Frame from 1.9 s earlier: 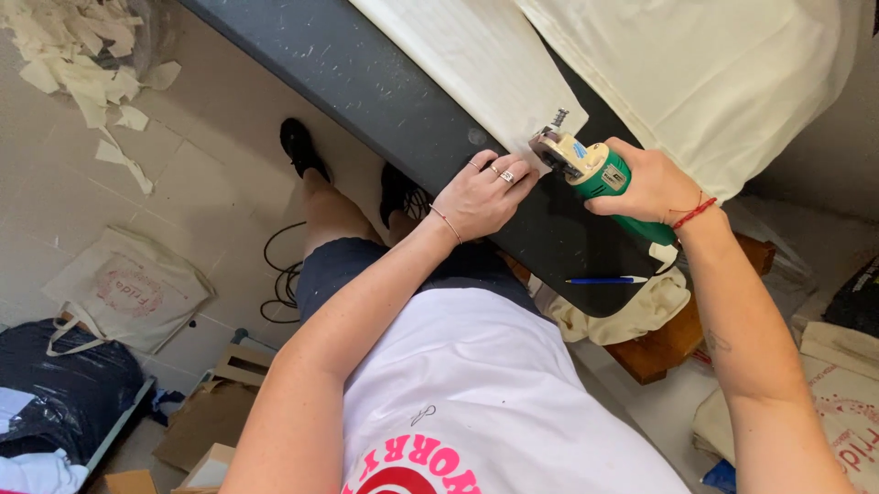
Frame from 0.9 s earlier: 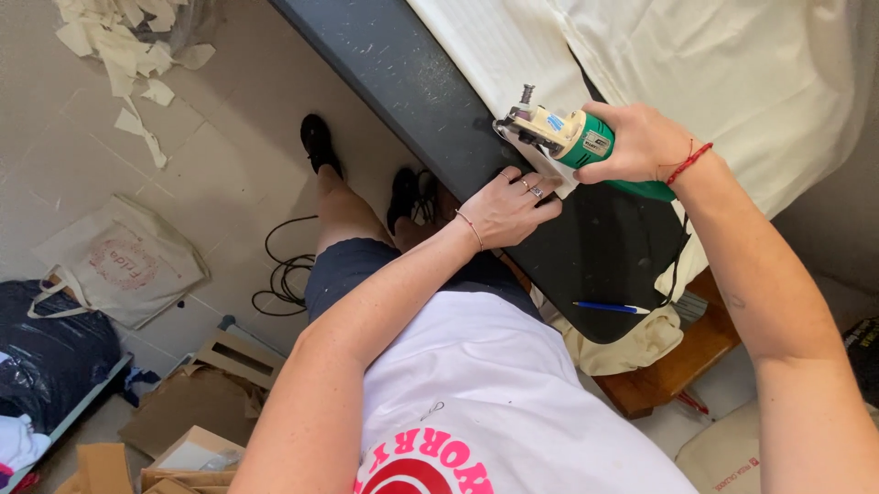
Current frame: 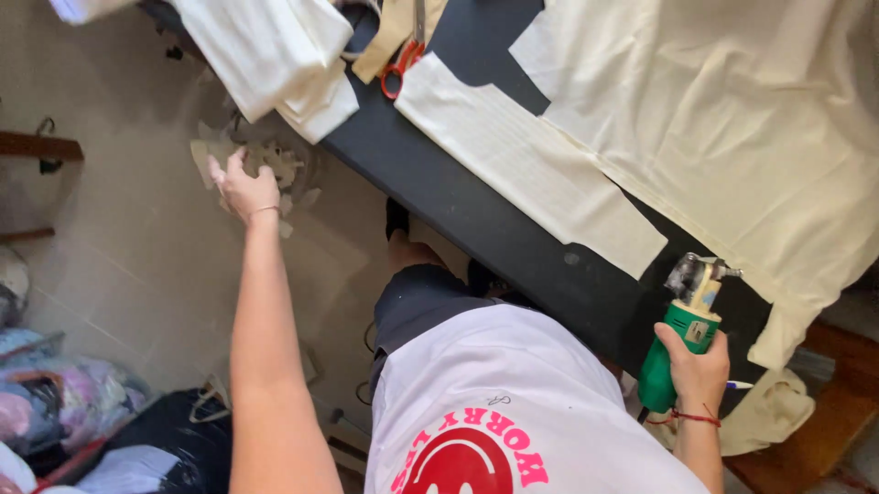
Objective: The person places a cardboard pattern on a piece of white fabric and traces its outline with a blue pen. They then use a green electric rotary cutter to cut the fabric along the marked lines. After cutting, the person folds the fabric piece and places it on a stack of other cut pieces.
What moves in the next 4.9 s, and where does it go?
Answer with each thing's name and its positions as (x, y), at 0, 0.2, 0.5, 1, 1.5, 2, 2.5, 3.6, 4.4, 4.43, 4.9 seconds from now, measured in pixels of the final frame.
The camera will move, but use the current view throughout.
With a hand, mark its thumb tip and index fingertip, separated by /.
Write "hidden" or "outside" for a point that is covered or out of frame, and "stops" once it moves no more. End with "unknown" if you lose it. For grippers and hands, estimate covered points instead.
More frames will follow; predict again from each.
green electric rotary cutter: (684, 336) (670, 324) (673, 305) (654, 317) stops
bundle of folded white fabric pieces: (261, 48) (261, 48) (261, 48) (261, 48) (260, 14) outside (272, 10) (285, 5) outside outside (282, 23)
left hand: (258, 173)/(244, 151) (227, 84)/(227, 72) (293, 62)/(265, 33) (311, 28)/(299, 25) (293, 63)/(295, 26) outside (293, 44)/outside (268, 60)/(259, 13) outside outside outside
right hand: (661, 328)/(690, 332) (645, 304)/(688, 329) (645, 291)/(681, 320) (613, 236)/(635, 238) (580, 224)/(592, 215) (480, 151)/(484, 138) (297, 37)/(318, 5) (272, 22)/(291, 14) outside outside outside

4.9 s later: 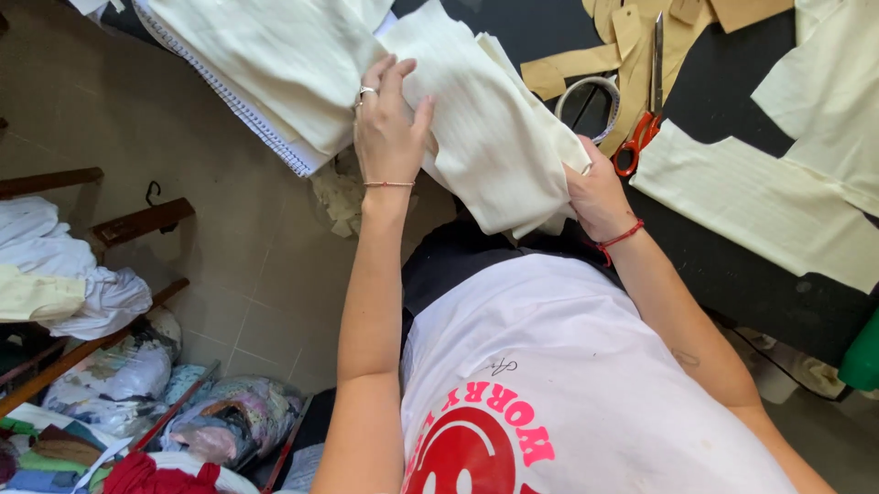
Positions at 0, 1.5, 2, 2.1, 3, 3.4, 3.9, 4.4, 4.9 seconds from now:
long cut white fabric piece: (755, 203) (755, 203) (755, 203) (755, 203) (755, 203) (755, 203) (755, 203) (836, 238) (789, 232)
small rectangular white fabric piece: hidden (822, 127) outside outside (834, 211) (827, 214) (878, 223) hidden hidden
bundle of folded white fabric pieces: (488, 123) (466, 130) stops
left hand: (430, 101)/(414, 73) (770, 118)/(751, 110) outside (876, 207)/(878, 207) (787, 222)/(800, 221) (787, 221)/(798, 219) (699, 175)/(729, 140) outside (844, 270)/outside
right hand: (544, 159)/(548, 137) (707, 204)/(756, 146) outside outside (857, 233)/(863, 236) (834, 231)/(828, 241) outside outside outside

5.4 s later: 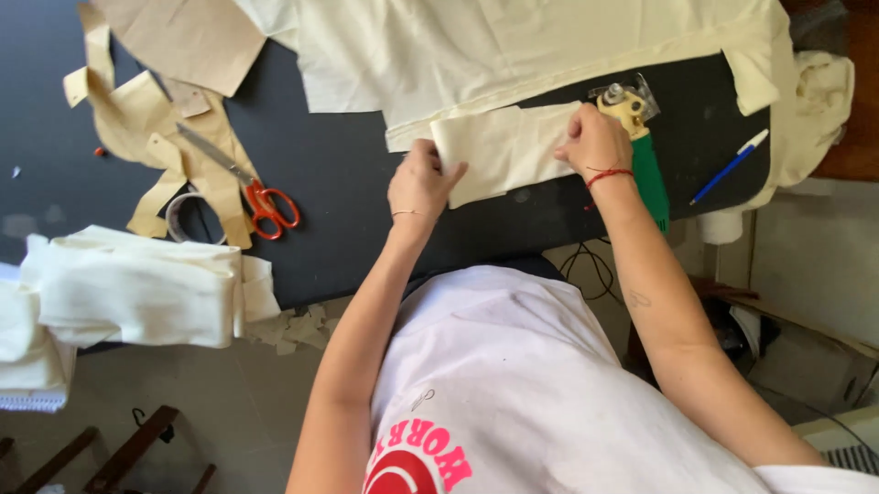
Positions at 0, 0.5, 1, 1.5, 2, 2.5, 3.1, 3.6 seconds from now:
green electric rotary cutter: (641, 155) (641, 155) (641, 155) (641, 160) (606, 166) (713, 182) (737, 120) (621, 173)
long cut white fabric piece: (505, 148) (279, 262) outside stops
thin white fabric strip: hidden hidden hidden hidden (605, 84) (628, 61) (607, 108) (337, 340)
left hand: (466, 171)/(439, 161) (168, 325)/(166, 306) outside (10, 218)/outside (571, 105)/(570, 75) (605, 58)/(594, 65) (580, 135)/(569, 143) (313, 372)/(317, 380)
right hand: (560, 157)/(570, 142) (433, 227)/(435, 212) (349, 241)/(353, 223) (561, 176)/(597, 143) (633, 191)/(677, 145) (748, 160)/(769, 140) (760, 106)/(779, 81) (604, 205)/(626, 176)

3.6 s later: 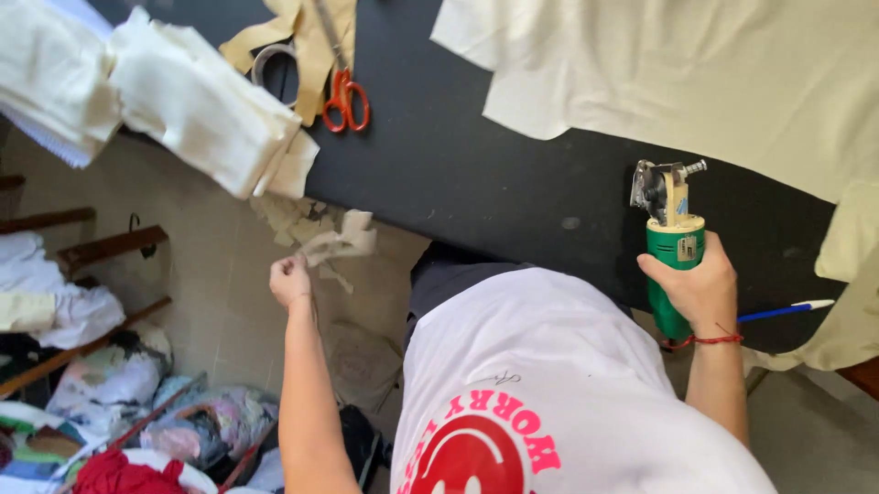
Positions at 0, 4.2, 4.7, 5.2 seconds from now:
green electric rotary cutter: (674, 250) (599, 262) stops
large white fabric sheet: (680, 75) (673, 72) (674, 158) (674, 75)
left hand: (300, 254)/(300, 263) outside (402, 164)/(396, 171) outside

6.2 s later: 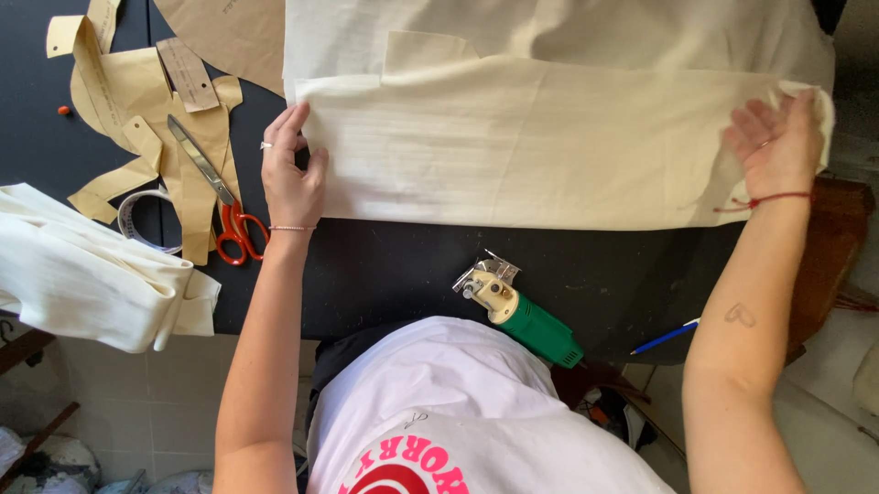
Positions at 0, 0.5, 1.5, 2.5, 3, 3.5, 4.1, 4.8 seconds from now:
blue pen: (668, 336) (668, 336) (668, 336) (673, 342) (703, 286) (555, 210) (580, 189) (598, 93)
large brown cardboard pattern: (227, 37) (227, 37) (227, 37) (231, 19) (71, 42) (449, 167) (474, 169) (427, 154)
left hand: (319, 154)/(305, 111) (333, 193)/(306, 176) (467, 140)/(458, 86) (219, 46)/(139, 16) outside/(8, 78) (348, 174)/(348, 164) (386, 173)/(429, 173) (328, 137)/(305, 109)
right hand: (808, 100)/(782, 101) (679, 221)/(685, 226) (522, 148)/(550, 111) (667, 325)/(680, 341) (672, 290)/(678, 282) (540, 196)/(538, 202) (546, 181)/(561, 177) (573, 117)/(583, 102)

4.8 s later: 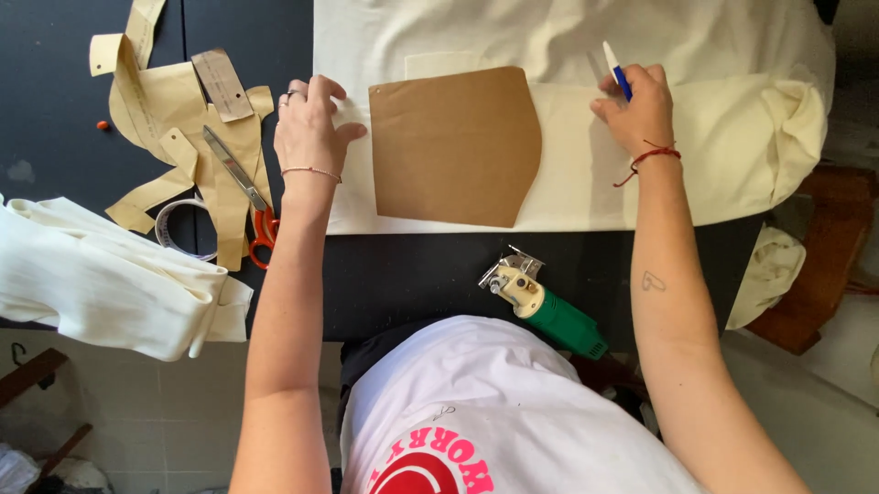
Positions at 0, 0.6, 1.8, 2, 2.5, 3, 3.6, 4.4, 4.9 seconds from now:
blue pen: (621, 78) (686, 47) (561, 133) (558, 132) (559, 138) (555, 140) (549, 142) (576, 116) (556, 92)
large brown cardboard pattern: (455, 145) (455, 145) (457, 129) (455, 126) (455, 131) (455, 132) (447, 131) stops
large white fabric sheet: (570, 123) (582, 97) (554, 101) stops
left hand: (358, 132)/(337, 105) (361, 60)/(340, 68) (383, 147)/(367, 124) (378, 145)/(362, 122) (495, 196)/(479, 131) (461, 187)/(445, 134) (481, 205)/(467, 149) (512, 187)/(509, 98) (508, 191)/(518, 81)
right hand: (595, 103)/(605, 88) (647, 58)/(663, 59) (531, 144)/(548, 136) (527, 140)/(545, 132) (526, 146)/(545, 135) (526, 147)/(543, 140) (521, 146)/(538, 141) (566, 114)/(559, 117) (551, 84)/(546, 74)

